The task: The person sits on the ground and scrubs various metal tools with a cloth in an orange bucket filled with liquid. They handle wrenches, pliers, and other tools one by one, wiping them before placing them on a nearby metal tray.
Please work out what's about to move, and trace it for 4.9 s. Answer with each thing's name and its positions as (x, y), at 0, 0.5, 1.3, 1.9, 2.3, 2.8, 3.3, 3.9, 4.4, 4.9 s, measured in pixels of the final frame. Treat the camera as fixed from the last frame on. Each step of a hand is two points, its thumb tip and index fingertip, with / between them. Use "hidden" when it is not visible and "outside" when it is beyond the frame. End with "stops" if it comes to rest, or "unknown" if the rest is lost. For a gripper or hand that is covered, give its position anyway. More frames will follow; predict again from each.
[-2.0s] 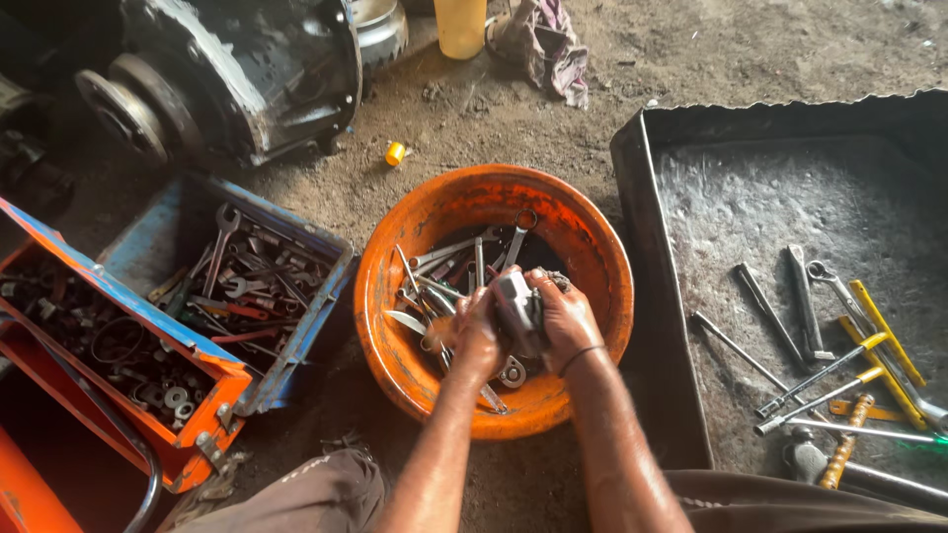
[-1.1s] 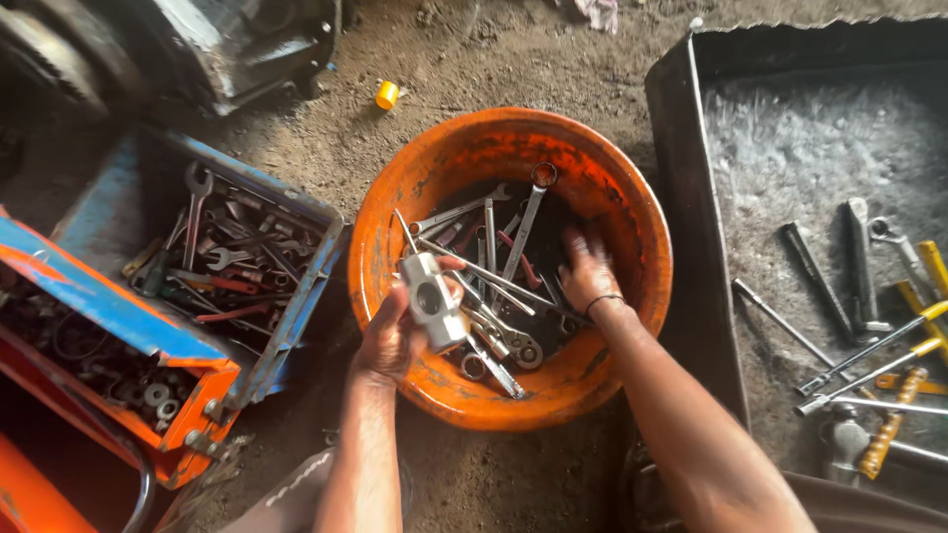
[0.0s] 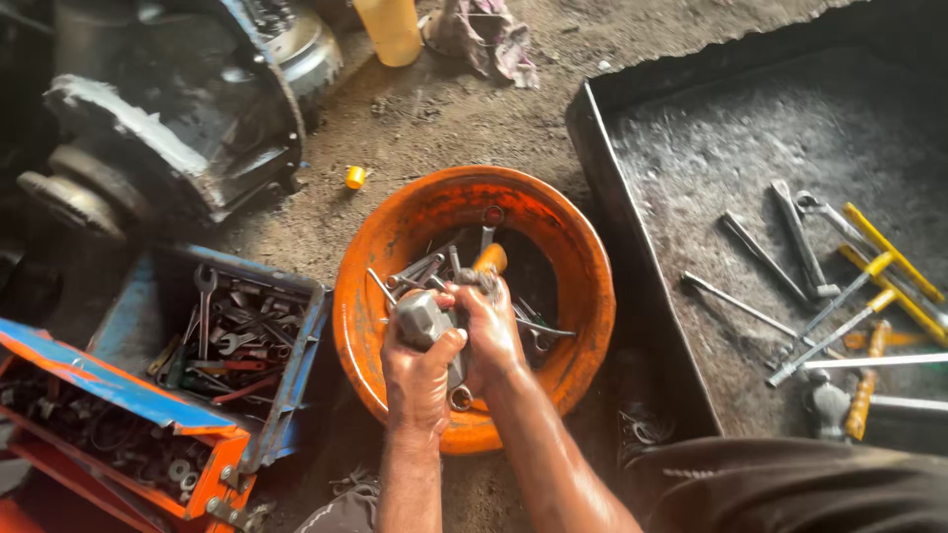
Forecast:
small sledgehammer with orange handle: (447, 301) (455, 308) (472, 312) (466, 334) (468, 321) (494, 306) (501, 328) (470, 321) (477, 323) (483, 340)
dirty grey scrubbing cloth: (474, 281) (491, 247) (515, 243) (545, 250) (525, 268) (492, 297) (523, 238) (478, 271) (466, 237) (503, 249)
left hand: (460, 335)/(436, 298) (456, 354)/(423, 320) (476, 361)/(444, 322) (444, 383)/(425, 341) (416, 344)/(426, 346) (463, 345)/(478, 341) (478, 353)/(498, 355) (472, 367)/(490, 358) (467, 381)/(498, 375) (505, 368)/(524, 378)
right hand: (454, 288)/(465, 278) (472, 241)/(475, 243) (499, 238)/(501, 236) (526, 237)/(547, 248) (530, 290)/(527, 267) (501, 300)/(501, 287) (507, 235)/(521, 228) (476, 266)/(465, 270) (447, 242)/(448, 237) (499, 241)/(498, 259)

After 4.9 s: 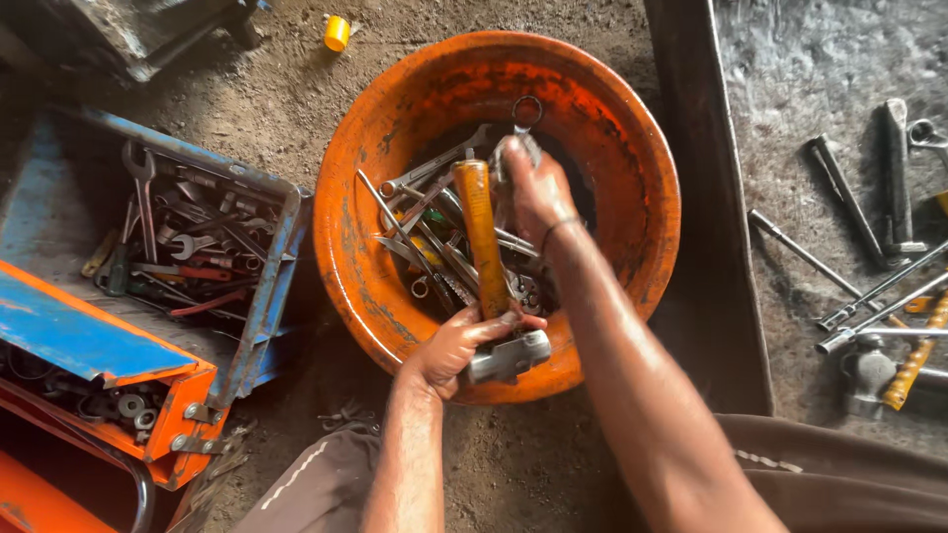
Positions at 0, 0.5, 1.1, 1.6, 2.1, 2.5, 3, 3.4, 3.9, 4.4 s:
small sledgehammer with orange handle: (486, 274) (478, 269) (502, 280) (518, 269) (460, 231) (416, 232) (418, 245) (577, 261) (617, 306) (561, 356)
dirty grey scrubbing cloth: (517, 151) (540, 205) (523, 193) (513, 148) (484, 222) (510, 281) (531, 260) hidden hidden hidden
left hand: (513, 314)/(532, 324) (456, 272)/(511, 274) (488, 294)/(536, 304) (500, 291)/(531, 315) (454, 267)/(497, 271) (427, 268)/(481, 257) (402, 265)/(470, 270) (494, 294)/(534, 261) (567, 360)/(546, 315) (480, 299)/(482, 285)
right hand: (516, 140)/(507, 162) (548, 204)/(548, 184) (498, 186)/(521, 167) (490, 154)/(491, 120) (459, 209)/(465, 200) (490, 278)/(500, 248) (532, 244)/(545, 219) (557, 276)/(558, 266) (571, 317)/(590, 337) (486, 398)/(506, 403)

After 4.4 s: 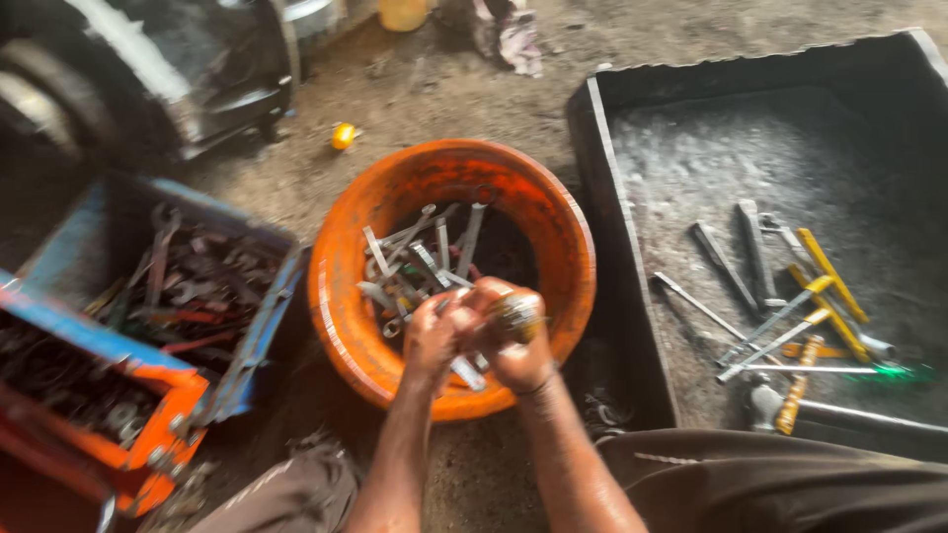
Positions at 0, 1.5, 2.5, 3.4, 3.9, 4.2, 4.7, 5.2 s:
small sledgehammer with orange handle: (511, 315) (756, 327) stops
dirty grey scrubbing cloth: hidden hidden (485, 272) (540, 174) (540, 181) (504, 227) (502, 196) (468, 241)
steel socket extension bar: hidden (440, 341) (490, 256) (510, 255) (528, 254) (511, 281) (506, 254) hidden
left hand: (460, 301)/(462, 296) (454, 337)/(442, 335) (480, 299)/(490, 309) (516, 206)/(536, 235) (512, 254)/(537, 263) (493, 267)/(521, 255) (498, 258)/(521, 259) (476, 257)/(505, 242)
right hand: (457, 314)/(470, 328) (532, 290)/(497, 259) (471, 278)/(478, 270) (523, 201)/(545, 169) (537, 165)/(528, 195) (500, 240)/(510, 215) (510, 187)/(523, 190) (482, 267)/(482, 235)

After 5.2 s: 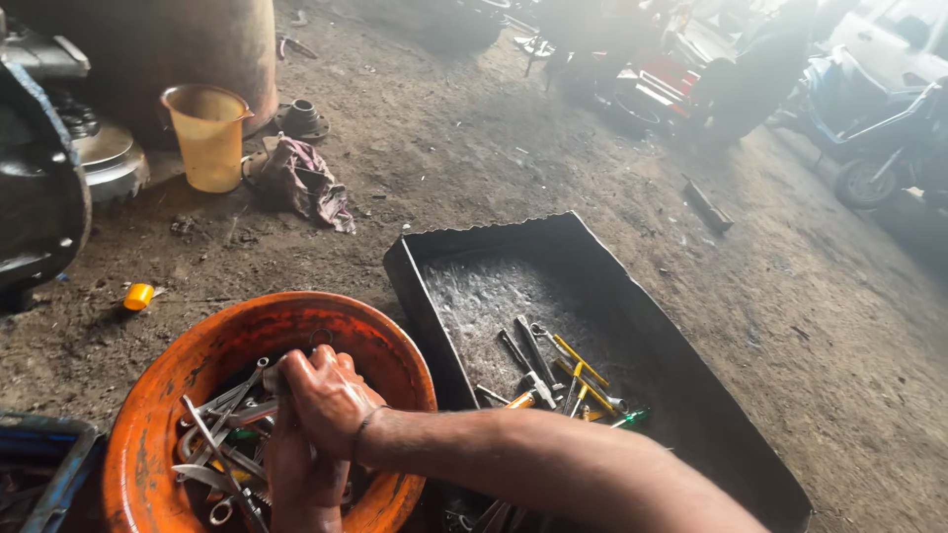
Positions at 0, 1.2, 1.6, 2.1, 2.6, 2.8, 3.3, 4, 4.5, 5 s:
dirty grey scrubbing cloth: (279, 379) (295, 370) (373, 266) (359, 343) (316, 403) (312, 419) (339, 388) (343, 369) (310, 427) (300, 417)
steel socket extension bar: hidden (304, 348) (363, 373) (336, 392) (308, 390) (313, 392) (264, 397) (222, 442) (294, 407) (268, 409)
left hand: (285, 396)/(315, 374) (335, 377)/(347, 376) (352, 370)/(387, 387) (311, 384)/(326, 380) (297, 382)/(328, 356) (299, 387)/(325, 359) (311, 381)/(305, 382) (267, 411)/(258, 425) (279, 403)/(307, 386) (263, 403)/(291, 384)
right hand: (297, 402)/(293, 370) (298, 383)/(296, 360) (365, 262)/(363, 270) (347, 343)/(356, 338) (329, 421)/(294, 382) (328, 432)/(298, 392) (332, 364)/(336, 357) (366, 310)/(371, 299) (311, 427)/(308, 409) (303, 421)/(303, 399)

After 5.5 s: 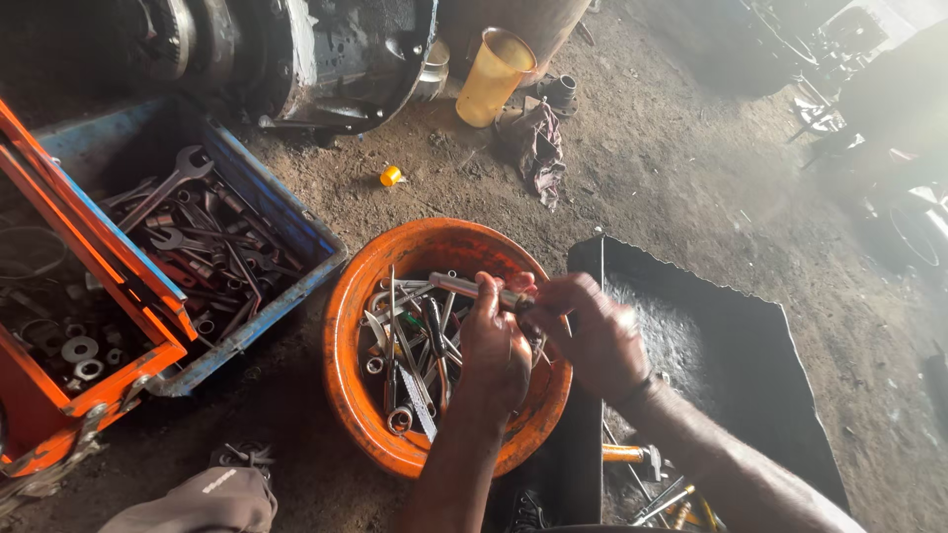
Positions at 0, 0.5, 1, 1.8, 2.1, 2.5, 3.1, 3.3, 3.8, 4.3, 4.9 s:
dirty grey scrubbing cloth: (529, 314) (523, 309) (515, 294) (521, 315) (531, 315) (527, 334) (522, 335) (512, 371) (541, 306) (507, 331) (487, 314)
steel socket extension bar: (474, 289) (463, 292) (403, 279) (421, 252) (407, 242) (441, 262) (462, 257) (461, 271) (455, 298) (428, 350) (424, 359)
left hand: (481, 281)/(521, 280) (467, 274)/(512, 266) (458, 260)/(494, 250) (508, 258)/(517, 249) (506, 238)/(502, 237) (509, 238)/(499, 273) (479, 217)/(498, 269) (455, 224)/(478, 275) (427, 271)/(458, 284) (429, 338)/(434, 353) (409, 321)/(426, 322)
right hand: (536, 316)/(546, 290) (522, 317)/(518, 290) (518, 296)/(521, 278) (525, 303)/(524, 300) (542, 305)/(544, 286) (543, 303)/(541, 300) (532, 319)/(519, 324) (537, 320)/(514, 328) (588, 274)/(555, 281) (500, 329)/(508, 318) (471, 321)/(473, 315)

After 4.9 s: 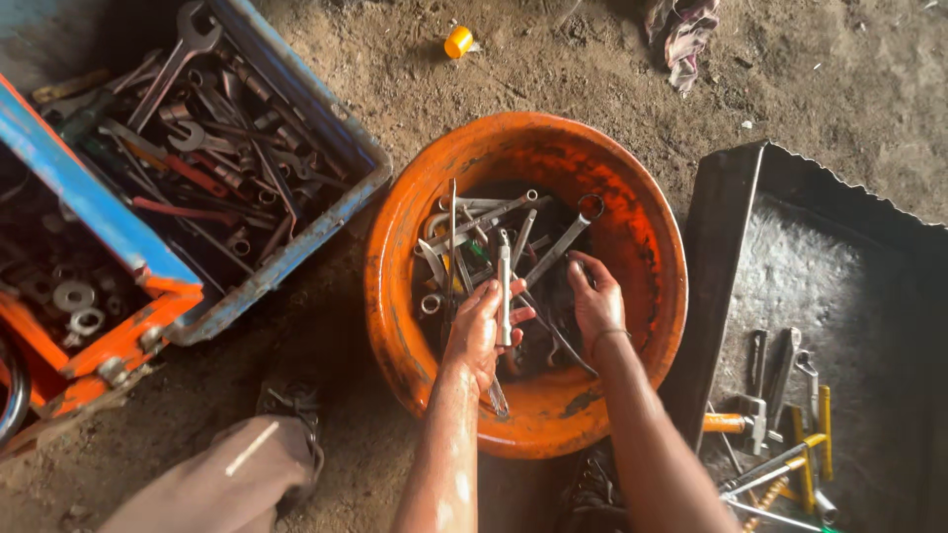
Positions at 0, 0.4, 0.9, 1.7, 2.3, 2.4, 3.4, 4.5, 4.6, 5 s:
dirty grey scrubbing cloth: (588, 266) (568, 249) (604, 322) (600, 319) (598, 318) (610, 307) (598, 251) (602, 250) (615, 259) (648, 261)
steel socket extension bar: (504, 290) (522, 254) (496, 174) (615, 272) (699, 354) stops
chrome ratchet wrench with black grip: hidden (502, 243) (502, 243) (502, 243) (502, 243) (477, 274) (516, 304) (561, 270) (571, 271) (572, 293)
left hand: (491, 277)/(511, 275) (547, 282)/(539, 312) (653, 283)/(623, 263) (762, 337)/(736, 326) (544, 225)/(555, 213) (478, 240)/(484, 229) (535, 333)/(541, 346) (563, 328)/(559, 293) (574, 334)/(575, 287) (632, 274)/(576, 220)
right hand: (566, 270)/(569, 260) (560, 248)/(564, 246) (613, 311)/(598, 308) (559, 294)/(549, 300) (609, 311)/(588, 307) (627, 302)/(607, 295) (604, 255)/(603, 241) (597, 240)/(605, 243) (627, 245)/(617, 253) (673, 264)/(609, 266)

